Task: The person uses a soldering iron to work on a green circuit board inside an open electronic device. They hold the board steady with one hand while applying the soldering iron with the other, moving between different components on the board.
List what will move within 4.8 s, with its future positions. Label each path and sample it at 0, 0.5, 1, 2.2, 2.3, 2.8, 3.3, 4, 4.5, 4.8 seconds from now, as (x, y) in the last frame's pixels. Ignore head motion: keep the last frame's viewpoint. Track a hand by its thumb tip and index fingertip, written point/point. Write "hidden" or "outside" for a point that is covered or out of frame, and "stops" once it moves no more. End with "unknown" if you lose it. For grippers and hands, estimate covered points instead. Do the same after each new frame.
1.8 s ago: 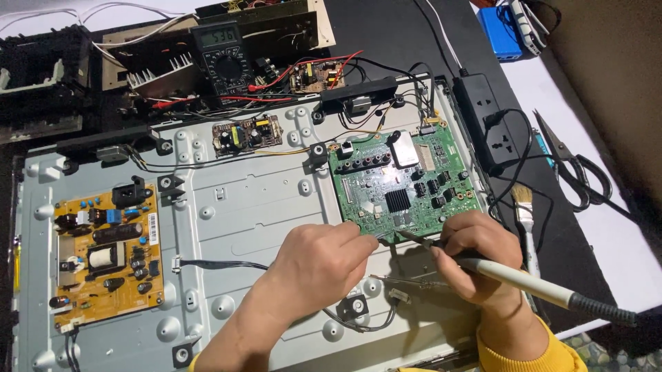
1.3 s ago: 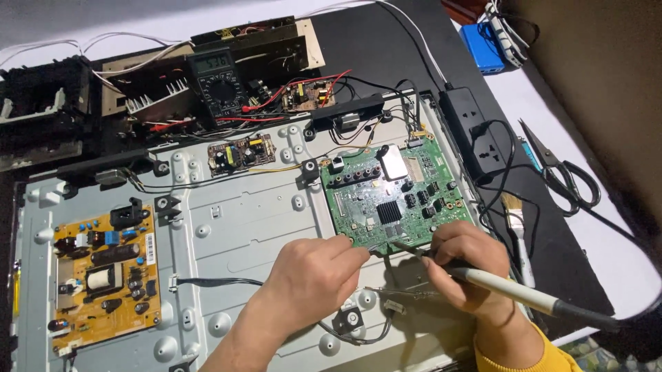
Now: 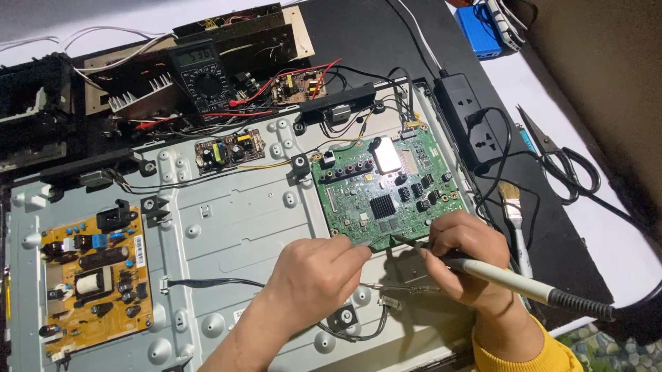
left hand: (358, 254)/(363, 257) (358, 255)/(364, 258) (360, 258)/(368, 262) (359, 260)/(367, 269) (362, 259)/(366, 270) (356, 263)/(363, 276) stops

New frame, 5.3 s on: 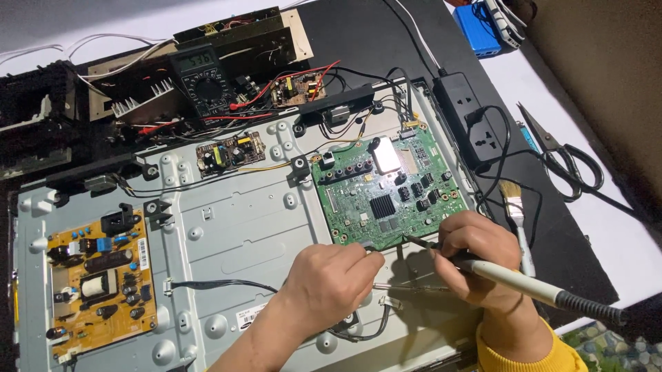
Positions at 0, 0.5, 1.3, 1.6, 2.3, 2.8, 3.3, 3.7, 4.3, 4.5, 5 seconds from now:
left hand: (355, 261)/(364, 274) (358, 261)/(366, 274) (378, 257)/(373, 272) (377, 253)/(375, 272) (376, 252)/(376, 270) (376, 253)/(373, 272) (376, 252)/(373, 275) (378, 255)/(374, 275) (380, 255)/(374, 276) (370, 252)/(376, 268) (377, 252)/(374, 274)

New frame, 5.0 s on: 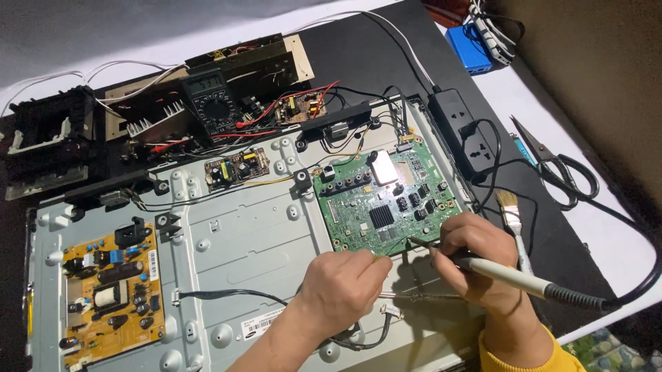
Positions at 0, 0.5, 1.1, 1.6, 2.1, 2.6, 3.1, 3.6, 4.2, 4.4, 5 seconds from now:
white soldering iron: (507, 275) (511, 276) (507, 272) (508, 272) (506, 270) (508, 268) (561, 241) (575, 239) (559, 245) (564, 242) (578, 263)
yellow solder wire spool: hidden hidden hidden hidden hidden hidden hidden (361, 264) (403, 266) (399, 261) hidden
left hand: (376, 258)/(373, 280) (369, 257)/(373, 276) (367, 258)/(378, 267) (370, 255)/(377, 265) (380, 254)/(381, 259) (374, 252)/(377, 257) (366, 249)/(374, 245) (364, 259)/(364, 239) (407, 259)/(408, 239) (402, 256)/(403, 235) (379, 256)/(381, 254)
right hand: (432, 248)/(450, 254) (434, 248)/(451, 255) (431, 242)/(448, 250) (432, 242)/(448, 250) (429, 240)/(449, 248) (433, 239)/(450, 247) (479, 212)/(497, 227) (516, 223)/(497, 213) (483, 239)/(475, 241) (489, 230)/(483, 236) (556, 261)/(492, 235)

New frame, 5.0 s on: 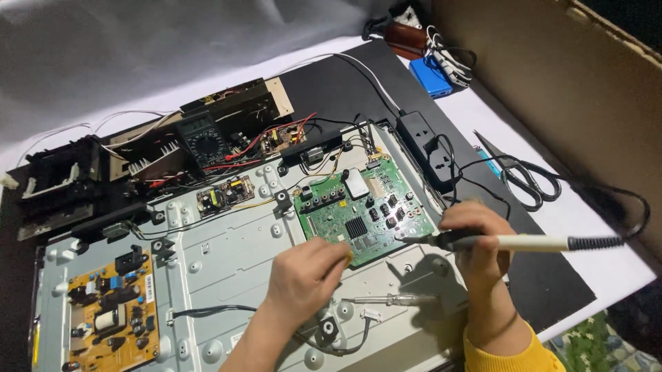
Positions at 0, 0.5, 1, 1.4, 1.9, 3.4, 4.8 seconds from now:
white soldering iron: (512, 243) (468, 242) (458, 240) (458, 241) (461, 241) (475, 244) (478, 247)
left hand: (351, 257)/(352, 255) (345, 248)/(347, 244) (346, 247)/(351, 243) (346, 245)/(353, 243) (348, 246)/(355, 243) (356, 254)/(356, 257) (360, 259)/(363, 262)
right hand: (491, 241)/(445, 228) (414, 224)/(411, 230) (403, 222)/(404, 228) (403, 223)/(405, 228) (407, 222)/(407, 228) (421, 224)/(422, 235) (422, 227)/(427, 241)

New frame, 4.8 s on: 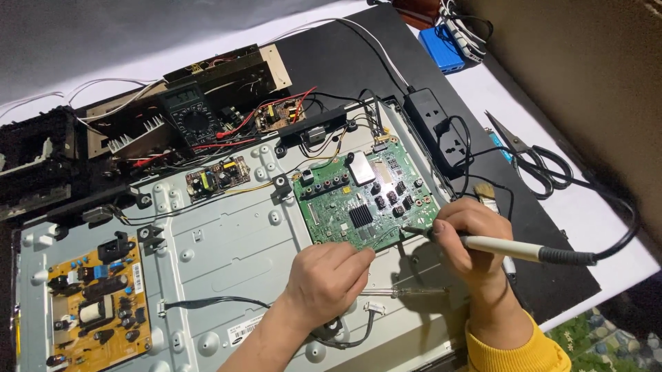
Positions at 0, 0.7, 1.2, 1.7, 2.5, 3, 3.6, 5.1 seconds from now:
white soldering iron: (496, 246) (495, 246) (499, 249) (496, 248) (496, 248) (509, 253) (500, 251) (498, 251)

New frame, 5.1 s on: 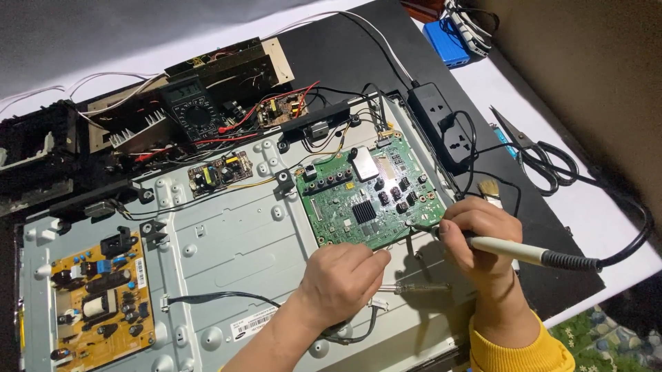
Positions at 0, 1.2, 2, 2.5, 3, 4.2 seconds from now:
left hand: (381, 255)/(384, 262) (377, 250)/(382, 255) (388, 253)/(393, 254) (388, 253)/(393, 256) (387, 251)/(392, 252) (384, 247)/(388, 248)

